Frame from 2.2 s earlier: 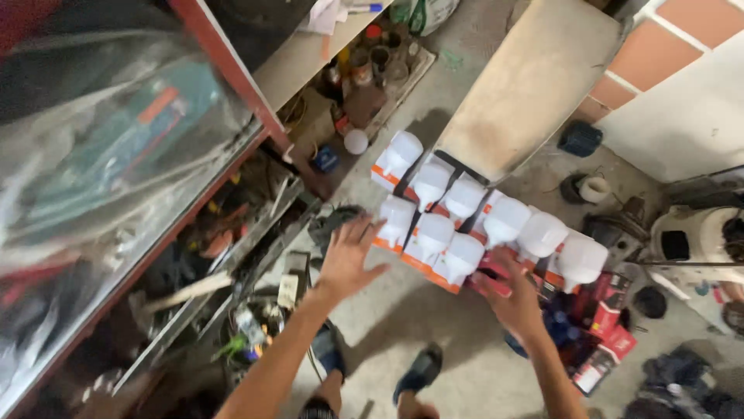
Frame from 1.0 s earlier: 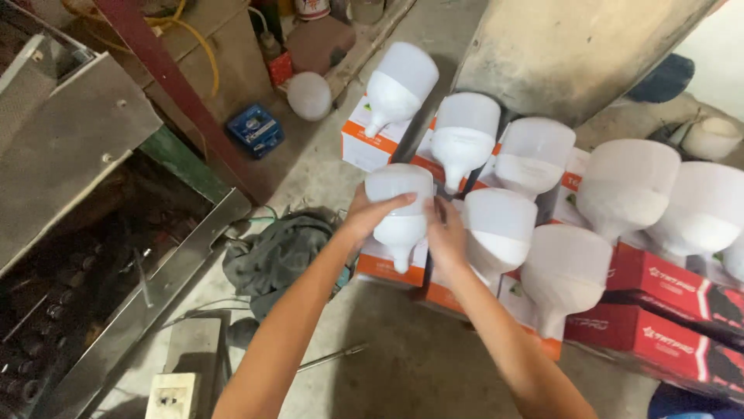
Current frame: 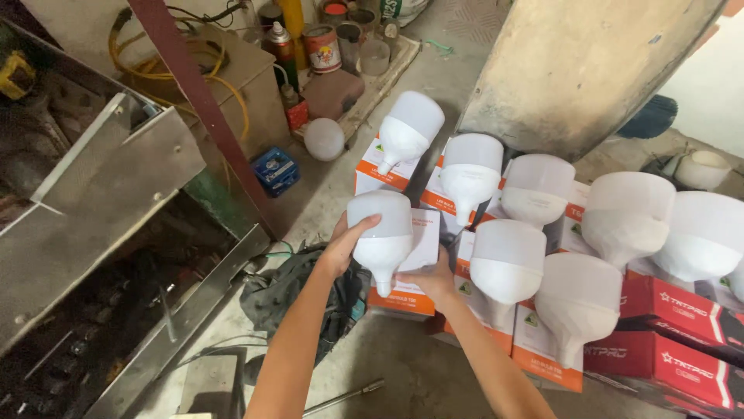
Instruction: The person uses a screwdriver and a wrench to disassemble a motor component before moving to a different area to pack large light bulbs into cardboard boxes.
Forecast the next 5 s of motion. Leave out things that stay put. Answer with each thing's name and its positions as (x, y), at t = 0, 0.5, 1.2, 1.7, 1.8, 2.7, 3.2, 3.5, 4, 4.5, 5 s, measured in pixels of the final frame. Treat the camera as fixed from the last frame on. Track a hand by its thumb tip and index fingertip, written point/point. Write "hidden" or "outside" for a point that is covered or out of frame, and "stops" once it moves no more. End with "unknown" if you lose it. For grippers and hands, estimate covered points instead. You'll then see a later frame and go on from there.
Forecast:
large white LED bulb: (380, 233) (380, 239) (390, 288) (390, 304) (393, 299) (379, 274) (389, 286) (385, 331) (370, 315) (375, 309) (375, 310)
white and orange T50 bulb box: (408, 265) (386, 267) (410, 248) (405, 232) (404, 223) (415, 233) (417, 238) (411, 245) (415, 241) stops
left hand: (376, 218)/(372, 205) (375, 233)/(366, 199) (385, 289)/(371, 209) (383, 301)/(388, 251) (390, 299)/(389, 246) (369, 262)/(367, 226) (382, 303)/(387, 211) (384, 358)/(409, 257) (373, 346)/(408, 253) (378, 338)/(408, 245) (379, 340)/(408, 246)
right hand: (399, 278)/(431, 244) (409, 279)/(431, 244) (425, 258)/(447, 225) (425, 257)/(436, 225) (421, 250)/(430, 219) (418, 263)/(435, 232) (431, 227)/(427, 206) (412, 253)/(422, 219) (419, 235)/(454, 210) (419, 242)/(456, 217) (423, 264)/(458, 234)

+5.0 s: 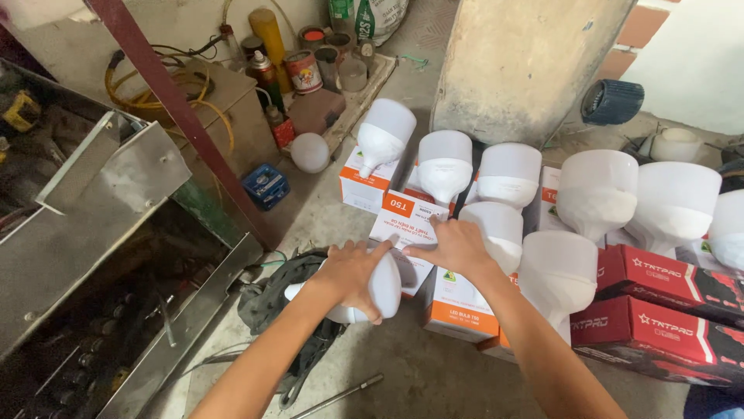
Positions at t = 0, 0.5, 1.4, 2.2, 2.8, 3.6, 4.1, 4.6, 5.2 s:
large white LED bulb: (357, 286) (358, 295) (355, 301) (332, 316) (365, 315) (365, 315) (368, 321) (370, 314) (365, 240)
white and orange T50 bulb box: (408, 241) (409, 248) (410, 250) (403, 260) (403, 262) (388, 251) (384, 243) (379, 240) (390, 237)
left hand: (372, 326)/(391, 239) (372, 332)/(393, 253) (371, 335)/(392, 257) (347, 359)/(372, 273) (384, 352)/(387, 255) (389, 349)/(380, 267) (399, 343)/(372, 246) (396, 321)/(366, 246) (361, 215)/(326, 192)
right hand: (408, 255)/(438, 226) (414, 266)/(427, 216) (418, 280)/(430, 214) (418, 241)/(412, 211) (401, 252)/(403, 209) (397, 246)/(396, 215) (414, 229)/(411, 206) (408, 226)/(406, 214) (413, 222)/(418, 199)

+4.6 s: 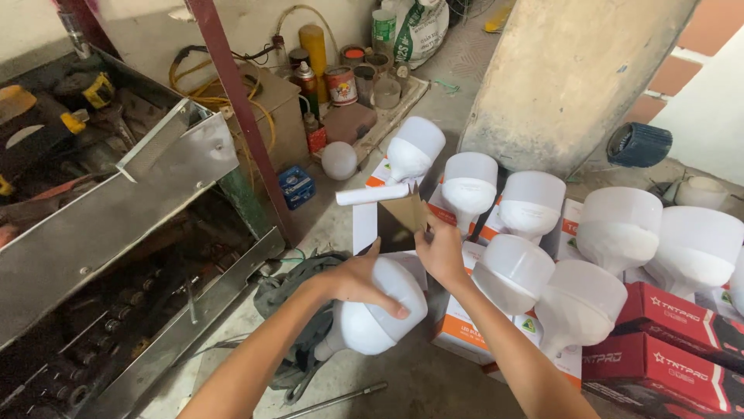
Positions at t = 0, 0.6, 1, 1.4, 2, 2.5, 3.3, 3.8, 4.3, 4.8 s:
large white LED bulb: (374, 307) (378, 235) (376, 173) (382, 199) (387, 229) (392, 231) (392, 231) hidden hidden hidden
left hand: (399, 315)/(378, 245) (378, 209)/(347, 188) (404, 180)/(334, 148) (406, 219)/(353, 172) (395, 246)/(387, 222) (341, 209)/(373, 168) (371, 231)/(378, 205) (397, 195)/(389, 160) (392, 239)/(392, 219) (385, 238)/(397, 220)
right hand: (420, 230)/(420, 219) (426, 228)/(433, 207) (419, 229)/(418, 215) (425, 229)/(420, 218) (424, 229)/(419, 218) (420, 242)/(417, 222) (422, 249)/(413, 243) (417, 248)/(411, 240) (418, 246)/(443, 221) (429, 233)/(433, 224)

